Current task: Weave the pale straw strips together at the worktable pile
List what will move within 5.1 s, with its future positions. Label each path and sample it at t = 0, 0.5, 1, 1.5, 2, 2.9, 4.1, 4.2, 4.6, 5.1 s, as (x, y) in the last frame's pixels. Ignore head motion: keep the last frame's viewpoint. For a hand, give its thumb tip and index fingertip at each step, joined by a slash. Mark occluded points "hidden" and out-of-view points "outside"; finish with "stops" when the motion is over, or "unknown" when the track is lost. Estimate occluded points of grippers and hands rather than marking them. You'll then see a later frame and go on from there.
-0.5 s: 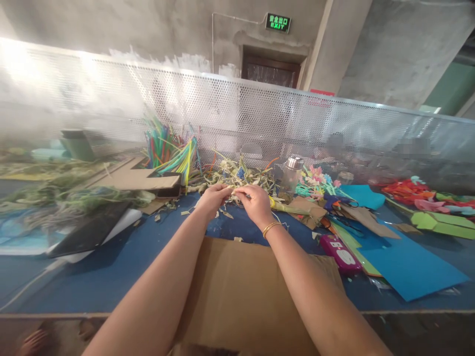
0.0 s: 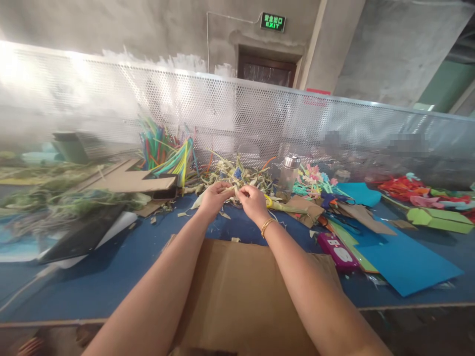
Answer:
right hand: (238, 192)/(239, 199) (241, 196)/(241, 201) (240, 196)/(240, 201) (241, 196)/(242, 202) (240, 196)/(241, 202) (239, 194)/(239, 197) (241, 189)/(242, 191) (240, 188)/(241, 190) (237, 193)/(231, 191) (236, 191)/(236, 195)

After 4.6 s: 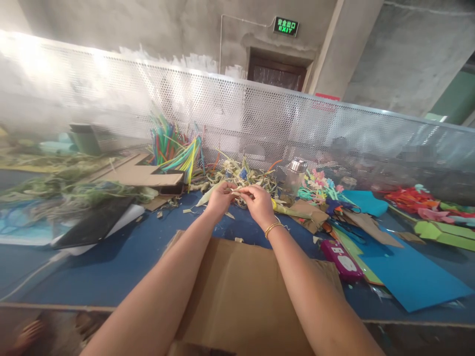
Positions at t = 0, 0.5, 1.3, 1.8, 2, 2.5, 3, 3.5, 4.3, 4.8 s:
woven pale straw strips: (236, 191) (240, 189) (243, 192) (244, 192) (243, 193) (246, 196) (243, 197) (246, 200) (240, 192) (240, 193)
left hand: (242, 192)/(235, 190) (240, 190)/(236, 189) (242, 194)/(239, 191) (247, 195)/(243, 194) (250, 199)/(247, 195) (245, 193)/(247, 195) (250, 199)/(244, 200) (253, 207)/(246, 207) (236, 186)/(240, 188) (243, 191)/(243, 192)
right hand: (243, 194)/(238, 191) (242, 191)/(242, 196) (244, 194)/(244, 195) (246, 189)/(247, 195) (245, 190)/(249, 197) (244, 189)/(245, 196) (250, 193)/(249, 193) (249, 193)/(249, 195) (254, 186)/(254, 188) (239, 197)/(239, 203)

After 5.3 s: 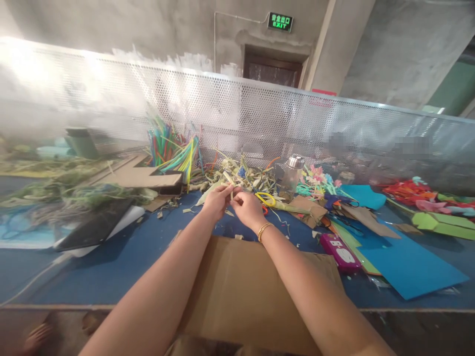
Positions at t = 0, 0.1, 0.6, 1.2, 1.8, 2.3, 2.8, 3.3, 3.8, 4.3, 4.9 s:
woven pale straw strips: (232, 192) (233, 193) (241, 188) (243, 190) (247, 194) (246, 193) (245, 199) (245, 194) (244, 200) (247, 203) (240, 194)
left hand: (236, 185)/(235, 188) (237, 185)/(235, 186) (245, 191)/(241, 189) (244, 193)/(240, 189) (251, 199)/(246, 201) (246, 195)/(243, 195) (249, 204)/(245, 203) (237, 185)/(237, 189) (250, 200)/(248, 199) (252, 204)/(248, 207) (240, 192)/(241, 194)
right hand: (232, 201)/(234, 206) (236, 195)/(238, 200) (245, 190)/(244, 193) (247, 190)/(247, 192) (249, 189)/(251, 193) (252, 186)/(254, 183) (244, 192)/(245, 194) (254, 183)/(255, 186) (245, 189)/(245, 193) stops

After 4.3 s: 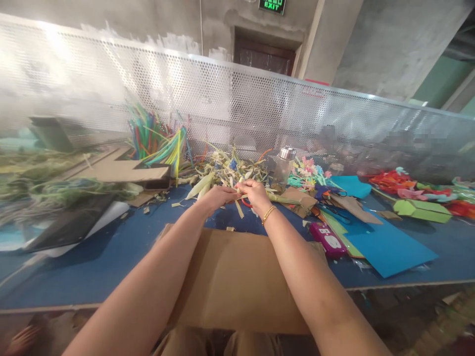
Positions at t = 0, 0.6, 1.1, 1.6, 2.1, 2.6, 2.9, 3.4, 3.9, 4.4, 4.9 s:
woven pale straw strips: (237, 196) (230, 186) (230, 187) (232, 192) (235, 194) (236, 193) (234, 194) (233, 196) (237, 199) (233, 191) (233, 191)
left hand: (243, 196)/(239, 199) (231, 184)/(232, 186) (233, 191)/(232, 188) (234, 199)/(231, 191) (232, 199)/(231, 195) (236, 195)/(236, 191) unknown
right hand: (236, 184)/(236, 187) (235, 183)/(235, 185) (231, 190)/(233, 182) (229, 197)/(233, 195) (232, 194)/(238, 195) (237, 186)/(238, 188) (235, 187)/(239, 189) (236, 186)/(238, 190) (233, 186)/(235, 193) (232, 189)/(234, 189) (231, 194)/(233, 188)

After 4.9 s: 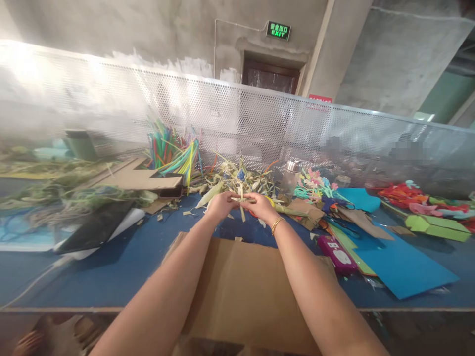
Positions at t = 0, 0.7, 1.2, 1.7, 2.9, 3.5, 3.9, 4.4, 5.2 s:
left hand: (241, 204)/(241, 198) (245, 195)/(245, 196) (245, 204)/(241, 199) (246, 200)/(241, 204) (247, 200)/(246, 204) (251, 208)/(249, 211) (237, 196)/(240, 192) (244, 200)/(242, 201) (239, 199)/(242, 205)
right hand: (240, 204)/(242, 198) (244, 194)/(248, 195) (243, 195)/(245, 197) (243, 194)/(244, 200) (249, 192)/(247, 198) (243, 197)/(246, 202) stops

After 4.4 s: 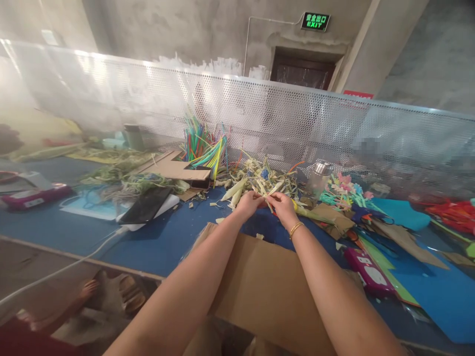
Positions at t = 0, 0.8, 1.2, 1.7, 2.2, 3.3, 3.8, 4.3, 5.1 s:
left hand: (267, 198)/(265, 199) (263, 196)/(265, 203) (268, 194)/(265, 202) (270, 199)/(266, 207) stops
right hand: (266, 196)/(266, 198) (266, 196)/(260, 195) (268, 193)/(264, 192) (266, 195)/(267, 194) (263, 199)/(265, 200) (264, 197)/(267, 203) (266, 197)/(266, 205) (265, 196)/(268, 207) (272, 190)/(273, 190)

